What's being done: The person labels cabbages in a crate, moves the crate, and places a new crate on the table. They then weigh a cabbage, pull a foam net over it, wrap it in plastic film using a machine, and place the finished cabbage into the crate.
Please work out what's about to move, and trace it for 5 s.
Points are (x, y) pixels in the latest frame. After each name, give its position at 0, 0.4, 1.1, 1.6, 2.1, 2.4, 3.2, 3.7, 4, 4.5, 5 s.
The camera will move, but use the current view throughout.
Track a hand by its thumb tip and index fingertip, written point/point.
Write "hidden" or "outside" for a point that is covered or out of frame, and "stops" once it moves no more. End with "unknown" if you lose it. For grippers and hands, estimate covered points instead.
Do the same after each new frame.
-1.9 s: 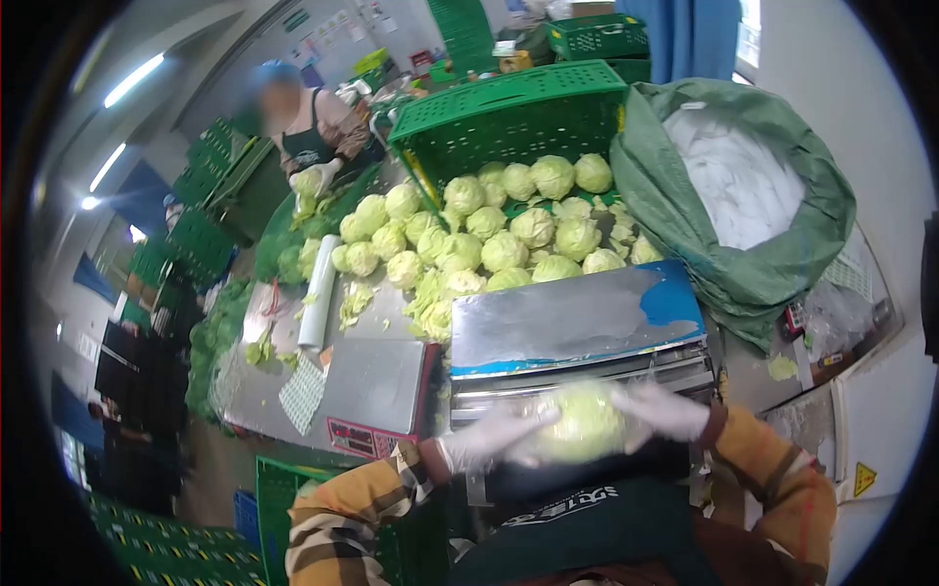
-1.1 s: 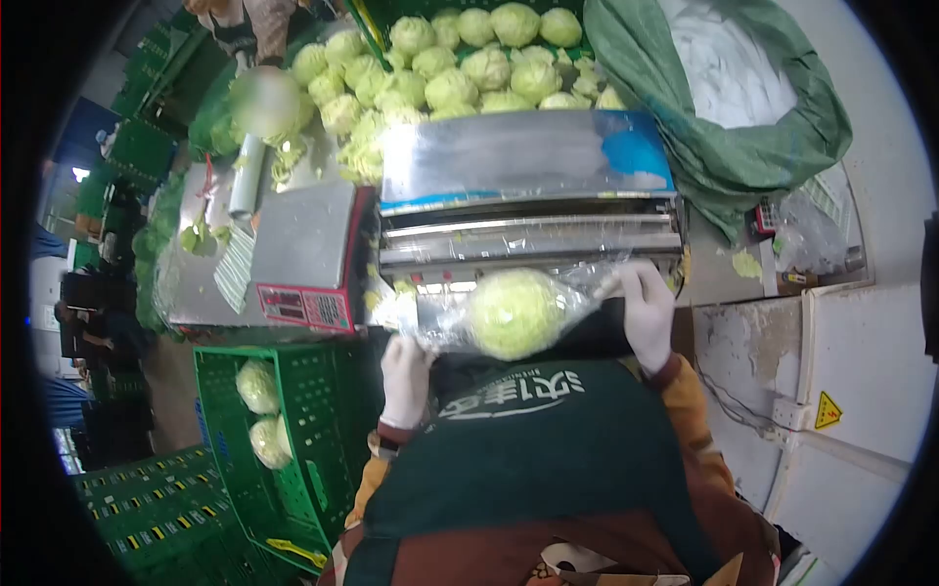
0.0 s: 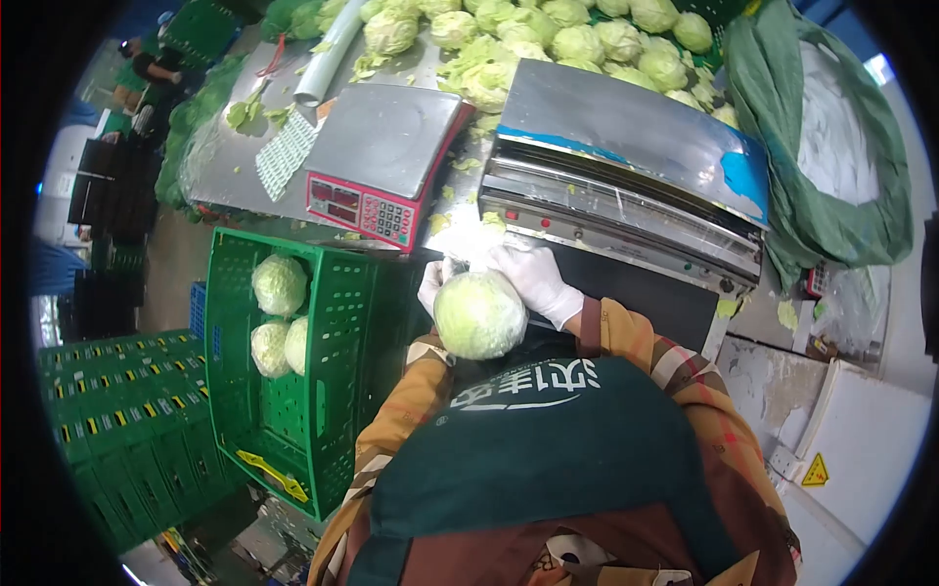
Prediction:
film-wrapped cabbage: (480, 315) (492, 373) (431, 315) (277, 284) stops
pale green cabbage: (389, 29) (389, 29) (389, 29) (389, 29) (389, 29) (389, 22) (366, 88) (368, 96) (356, 107) (354, 96) (363, 85)
left hand: (447, 259)/(454, 268) (470, 318)/(496, 284) (327, 318)/(362, 281) (243, 269)/(265, 274) (401, 37)/(347, 22) (406, 26)/(364, 15) (340, 82)/(344, 78) (397, 112)/(326, 81) (387, 119)/(311, 92) (383, 100)/(321, 78) (390, 93)/(326, 81)
right hand: (491, 266)/(498, 259) (449, 343)/(441, 323) (378, 276)/(360, 262) (495, 204)/(481, 211) (561, 111)/(545, 109) (581, 76)/(570, 78) (554, 131)/(547, 118) (365, 128)/(379, 36) (370, 103)/(368, 47) (347, 77)/(354, 42) (345, 77)/(345, 35)

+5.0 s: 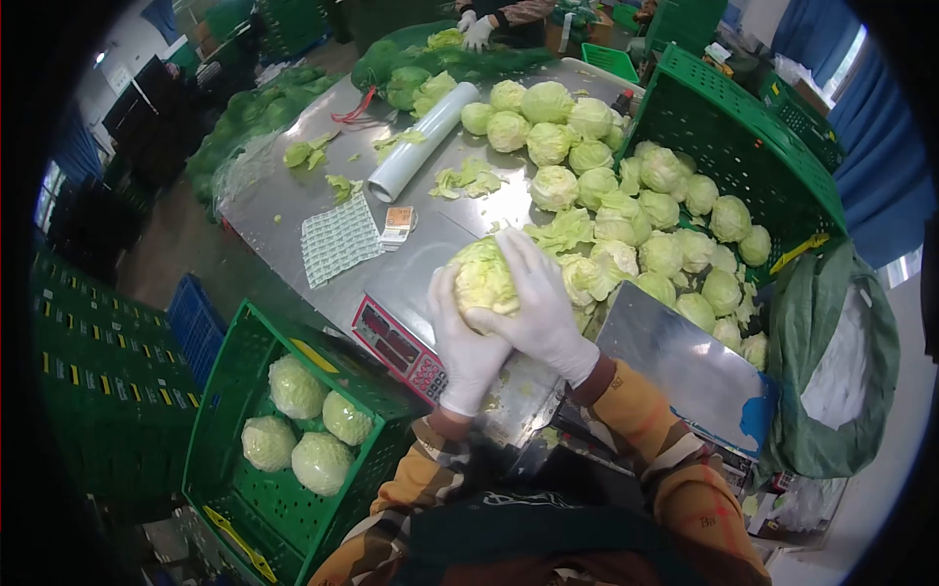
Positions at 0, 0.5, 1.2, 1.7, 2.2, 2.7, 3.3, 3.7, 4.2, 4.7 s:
pale green cabbage: (489, 280) (491, 295) (452, 291) (450, 280) (454, 277) (486, 280) (475, 291) stops
white foam net sleeve: hidden hidden hidden hidden hidden (898, 372) (634, 555) (565, 546) (597, 499) (480, 477)
loose cabbage leaf: hidden (532, 243) (574, 227) hidden hidden hidden hidden hidden hidden hidden
left hand: (518, 312)/(456, 265) (519, 329)/(452, 276) (453, 316)/(434, 278) (462, 282)/(428, 254) (482, 283)/(461, 245) (537, 307)/(500, 264) (644, 419)/(665, 382) (554, 426)/(583, 406) (529, 479)/(554, 491) (335, 430)/(403, 432)
right hand: (488, 287)/(506, 234) (554, 212)/(555, 210) (527, 289)/(523, 270) (813, 367)/(813, 359) (842, 345)/(840, 344) (906, 370)/(910, 366) (649, 439)/(659, 430) (632, 425)/(622, 419) (625, 419)/(609, 419) (547, 493)/(551, 506)

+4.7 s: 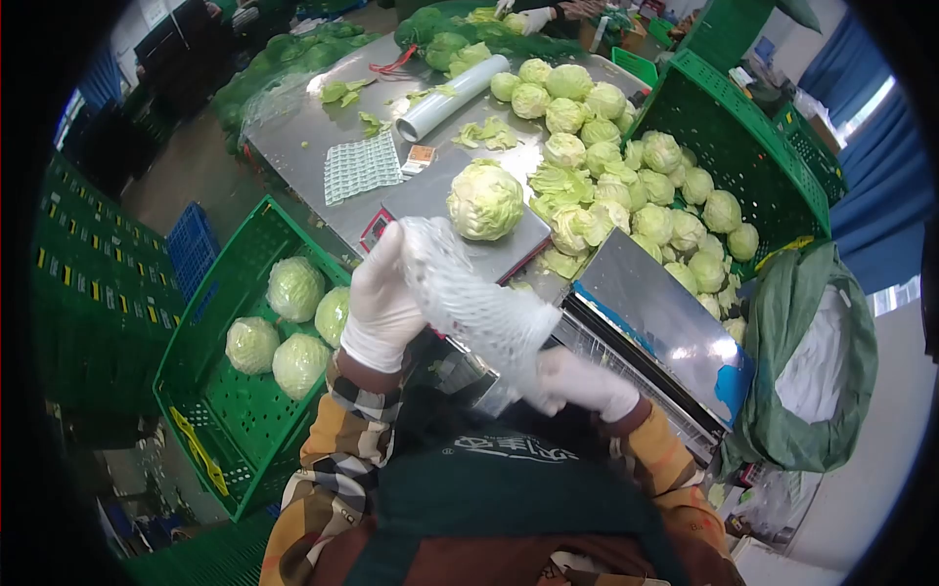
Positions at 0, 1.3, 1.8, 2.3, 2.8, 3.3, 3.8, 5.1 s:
pale green cabbage: (486, 201) (524, 273) (603, 324) (708, 344) (701, 336) (701, 336) (701, 336) (591, 464)
white foam net sleeve: (477, 311) (543, 288) (609, 333) (723, 350) (727, 347) (723, 350) (723, 350) (605, 469)
sheet of clear plastic film: hidden hidden hidden hidden (659, 395) (653, 390) (750, 428) (616, 470)
left hand: (365, 221)/(429, 220) (472, 227)/(533, 228) (600, 294)/(615, 284) (698, 308)/(688, 313) (628, 284)/(626, 271) (584, 335)/(612, 335) (696, 351)/(697, 336) (607, 420)/(591, 463)
right hand: (530, 377)/(532, 395) (633, 228)/(601, 245) (657, 305)/(638, 305) (745, 360)/(732, 334) (753, 364)/(742, 353) (705, 430)/(701, 412) (793, 492)/(785, 480) (641, 466)/(593, 481)

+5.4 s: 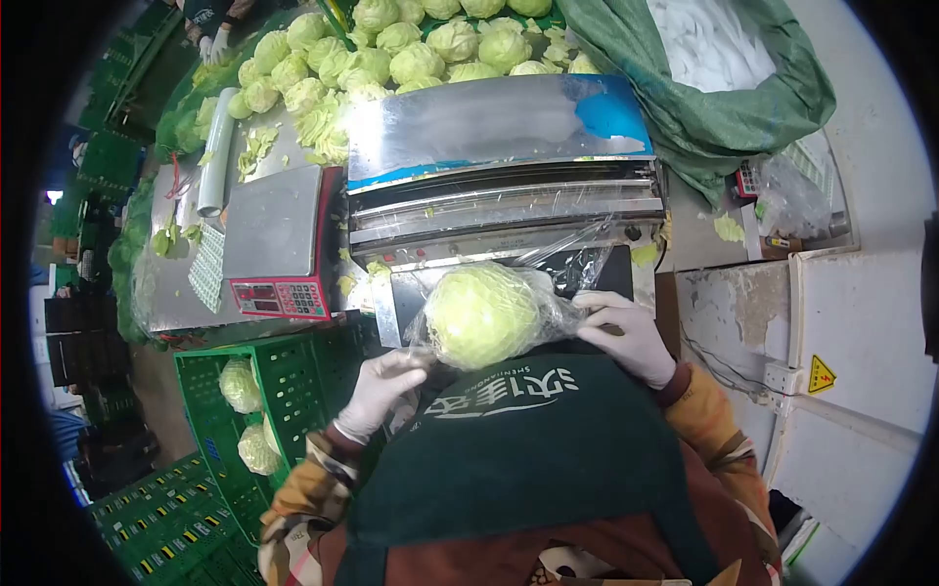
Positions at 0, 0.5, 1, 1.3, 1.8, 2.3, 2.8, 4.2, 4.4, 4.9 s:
pale green cabbage: (481, 315) (460, 313) (413, 354) (403, 371) (353, 433) (310, 429) (269, 499) hidden hidden hidden
pale green cabbage: (305, 98) (305, 98) (305, 98) (305, 98) (305, 98) (305, 98) (305, 98) (288, 105) (262, 119) (248, 209)
white foam net sleeve: (481, 315) (457, 317) (414, 355) (400, 372) (342, 438) (299, 438) (268, 500) hidden hidden hidden
sheet of clear plastic film: (506, 311) (473, 310) (430, 346) (401, 368) (350, 434) (305, 433) (270, 499) hidden hidden hidden
left hand: (416, 368)/(424, 362) (340, 332)/(350, 346) (346, 346)/(353, 354) (368, 328)/(373, 338) (354, 334)/(361, 309) (312, 392)/(352, 358) (251, 523)/(254, 501) (277, 99)/(281, 99) (240, 122)/(258, 114) (252, 207)/(238, 196)
right hand: (581, 341)/(578, 329) (605, 232)/(598, 236) (475, 271)/(474, 266) (395, 323)/(390, 313) (319, 399)/(303, 382) (302, 364)/(313, 371) (287, 319)/(292, 332) (476, 107)/(463, 110) (469, 115)/(456, 116) (474, 106)/(472, 88)

